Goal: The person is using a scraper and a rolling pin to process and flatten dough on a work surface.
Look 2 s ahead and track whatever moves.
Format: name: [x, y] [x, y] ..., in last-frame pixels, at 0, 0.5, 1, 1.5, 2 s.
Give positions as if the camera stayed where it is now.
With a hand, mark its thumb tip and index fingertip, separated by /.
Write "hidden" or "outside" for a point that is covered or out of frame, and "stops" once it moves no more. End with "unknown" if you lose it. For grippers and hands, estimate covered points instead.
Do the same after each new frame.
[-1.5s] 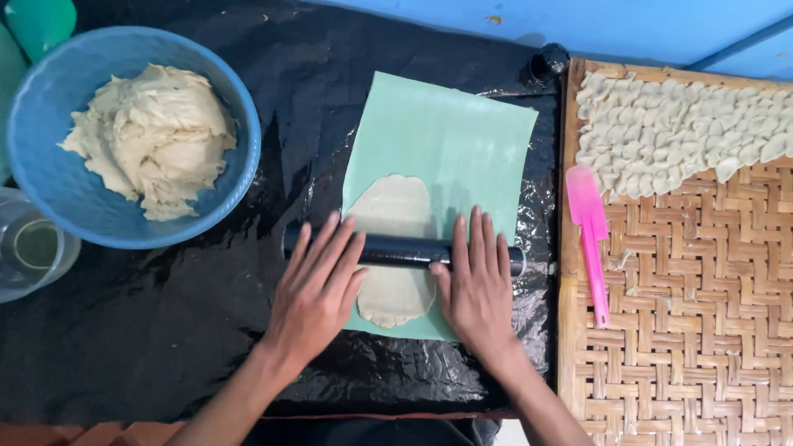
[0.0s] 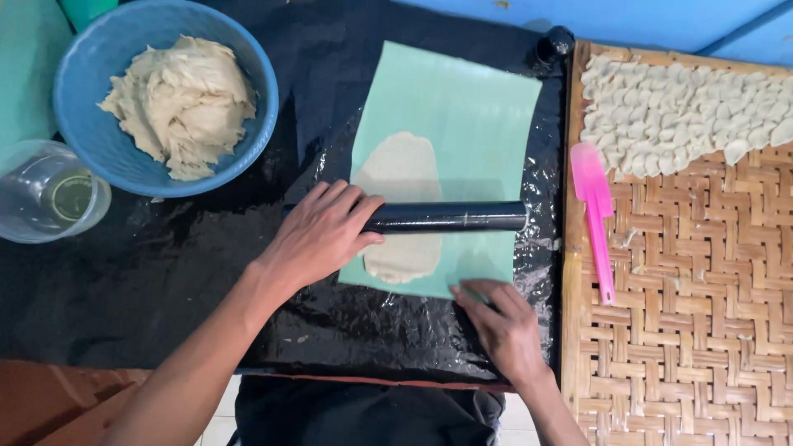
black rolling pin: [406, 218] [402, 198] [419, 186] [402, 229] [410, 247]
light green mat: [442, 171] [441, 135] [434, 129] stops
flattened oval dough sheet: [399, 206] [403, 171] stops
left hand: [378, 241]/[377, 200] [375, 220]/[379, 181] [398, 155]/[381, 112] [381, 243]/[376, 191] [348, 259]/[381, 228]
right hand: [464, 304]/[453, 286] [473, 264]/[471, 243] [476, 163]/[485, 141] [462, 255]/[490, 213] [461, 293]/[484, 250]

